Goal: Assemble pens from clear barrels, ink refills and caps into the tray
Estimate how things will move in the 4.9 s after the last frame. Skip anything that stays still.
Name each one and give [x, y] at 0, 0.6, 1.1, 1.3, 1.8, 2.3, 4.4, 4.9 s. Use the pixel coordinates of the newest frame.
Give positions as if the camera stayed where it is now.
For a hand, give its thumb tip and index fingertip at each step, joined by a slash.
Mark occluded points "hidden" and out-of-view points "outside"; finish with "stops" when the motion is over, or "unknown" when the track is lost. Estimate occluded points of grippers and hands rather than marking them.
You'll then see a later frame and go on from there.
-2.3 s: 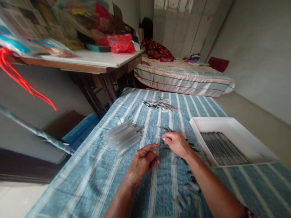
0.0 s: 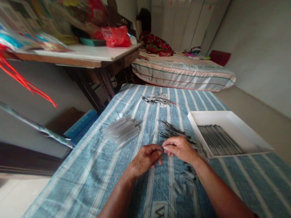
clear pen barrel: [157, 151] [160, 154] [162, 153] [162, 154] [162, 153] [162, 154] [156, 145] [155, 143]
black pen tip: [163, 150] [165, 153] [167, 151] hidden hidden hidden [149, 131] [146, 131]
left hand: [163, 152]/[166, 155] [166, 156]/[167, 162] [167, 157]/[167, 164] [167, 157]/[167, 164] [168, 155]/[165, 164] [169, 157]/[169, 161] [161, 143]/[156, 147] [158, 140]/[158, 146]
right hand: [164, 148]/[162, 150] [166, 153]/[165, 154] [167, 153]/[167, 154] [166, 150]/[171, 160] [165, 149]/[171, 159] [167, 150]/[170, 157] [164, 194]/[167, 192] [196, 172]/[195, 176]

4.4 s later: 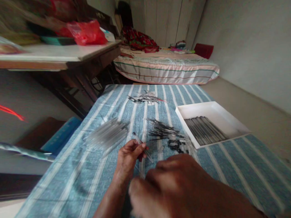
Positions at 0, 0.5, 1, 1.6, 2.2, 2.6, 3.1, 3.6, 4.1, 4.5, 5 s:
clear pen barrel: [142, 147] [142, 145] [142, 147] [137, 147] [138, 148] [139, 149] [138, 151] [140, 151] stops
black pen tip: [134, 133] [131, 134] [131, 135] [125, 135] [127, 135] [129, 135] [128, 140] [131, 135] stops
left hand: [148, 144]/[144, 148] [144, 142]/[146, 147] [144, 142]/[146, 147] [139, 140]/[139, 146] [140, 141]/[140, 147] [143, 143]/[143, 150] [140, 144]/[141, 152] [141, 142]/[140, 151] stops
right hand: [145, 199]/[150, 195] [186, 167]/[185, 170] [179, 169]/[180, 169] [168, 158]/[168, 160] [177, 146]/[175, 145] [171, 149]/[171, 151] [167, 153]/[167, 155] [167, 152]/[166, 153] [169, 148]/[168, 148] [168, 144]/[167, 144] [166, 141]/[165, 142]

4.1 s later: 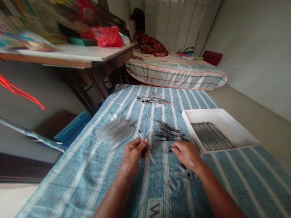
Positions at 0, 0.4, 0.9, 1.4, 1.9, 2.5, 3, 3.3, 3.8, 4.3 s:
clear pen barrel: [147, 147] [147, 147] [147, 148] [147, 148] [146, 146] [146, 146] [145, 144] [146, 144] [146, 145] [164, 134]
black pen tip: [140, 131] [140, 132] [140, 132] [140, 132] [137, 132] [134, 132] [135, 132] [134, 132] [135, 132] [155, 124]
pen cap: hidden hidden hidden hidden [164, 151] [158, 159] [155, 155] [155, 154] [155, 153] hidden
left hand: [149, 140]/[148, 148] [149, 140]/[148, 148] [149, 140]/[148, 148] [150, 140]/[148, 148] [148, 140]/[148, 147] [145, 138]/[146, 143] [147, 140]/[148, 145] [147, 139]/[147, 145] [147, 140]/[147, 145] [155, 140]/[155, 140]
right hand: [174, 149]/[173, 150] [173, 145]/[172, 145] [171, 142]/[170, 143] [170, 146]/[170, 145] [165, 153]/[166, 157] [158, 160]/[157, 164] [156, 159]/[154, 161] [156, 159]/[153, 160] [156, 157]/[152, 160] [176, 147]/[174, 149]

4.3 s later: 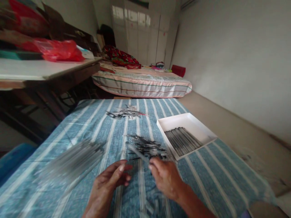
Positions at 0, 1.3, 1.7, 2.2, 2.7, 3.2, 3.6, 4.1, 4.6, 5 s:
clear pen barrel: hidden hidden hidden hidden [104, 171] [111, 176] [123, 192] [109, 178] [109, 175] [110, 173]
black ink refill: hidden hidden hidden hidden hidden [133, 165] [136, 182] hidden hidden hidden
left hand: [125, 165]/[127, 163] [110, 168]/[110, 165] [97, 175]/[96, 170] [97, 175]/[99, 176] [112, 169]/[115, 162] [119, 175]/[125, 172] [130, 189]/[136, 189] [113, 175]/[121, 168] [116, 173]/[121, 168] [115, 170]/[119, 167]
right hand: [152, 165]/[150, 167] [151, 159]/[149, 161] [144, 157]/[143, 160] [143, 159]/[144, 160] [143, 156]/[143, 159] [145, 160]/[145, 166] [143, 172]/[144, 181] [140, 162]/[141, 166] [134, 160]/[133, 162] [146, 155]/[145, 157]

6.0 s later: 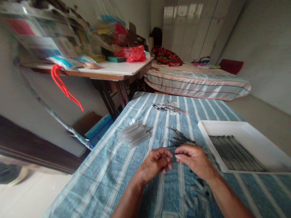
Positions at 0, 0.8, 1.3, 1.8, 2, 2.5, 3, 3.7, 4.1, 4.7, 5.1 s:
clear pen barrel: [168, 157] [170, 161] [170, 162] [170, 161] [170, 161] [171, 163] [173, 163] [173, 159] [176, 159] [167, 149] [183, 154]
black pen tip: [175, 156] [175, 160] [173, 162] [174, 160] [176, 160] [176, 162] hidden hidden hidden [168, 137] [179, 138]
left hand: [174, 158]/[173, 158] [175, 163]/[175, 164] [174, 166]/[174, 167] [176, 165]/[175, 167] [176, 164]/[175, 165] [177, 166]/[175, 166] [179, 168]/[177, 167] [177, 163]/[178, 165] [176, 163]/[171, 167] [173, 150]/[169, 153] [176, 149]/[174, 151]
right hand: [177, 157]/[174, 157] [176, 159]/[174, 163] [175, 162]/[174, 167] [174, 158]/[180, 169] [177, 159]/[176, 161] [176, 158]/[180, 168] [175, 158]/[181, 169] [176, 154]/[185, 165] [178, 151]/[186, 162] [165, 161]/[170, 163] [183, 163]/[186, 166]

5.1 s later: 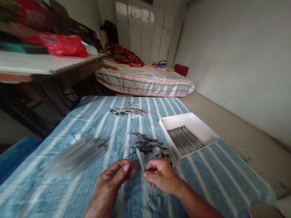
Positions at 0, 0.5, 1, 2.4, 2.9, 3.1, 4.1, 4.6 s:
clear pen barrel: [143, 165] [131, 174] [121, 169] [126, 169] [187, 142] [190, 135] hidden hidden
black pen tip: [137, 148] [119, 157] [105, 158] [113, 157] hidden hidden hidden hidden
pen cap: hidden hidden [160, 179] [136, 177] hidden hidden hidden hidden
left hand: [131, 165]/[132, 166] [131, 165]/[131, 170] [121, 163]/[121, 167] [131, 164]/[129, 167] [133, 165]/[132, 165] [138, 167]/[136, 169] [106, 165]/[108, 161] [99, 169]/[99, 167]
right hand: [143, 176]/[147, 177] [143, 177]/[146, 185] [161, 185]/[163, 186] [138, 178]/[139, 185] [183, 143]/[182, 145] [195, 140]/[194, 143] [154, 163]/[156, 166] [151, 167]/[149, 169]

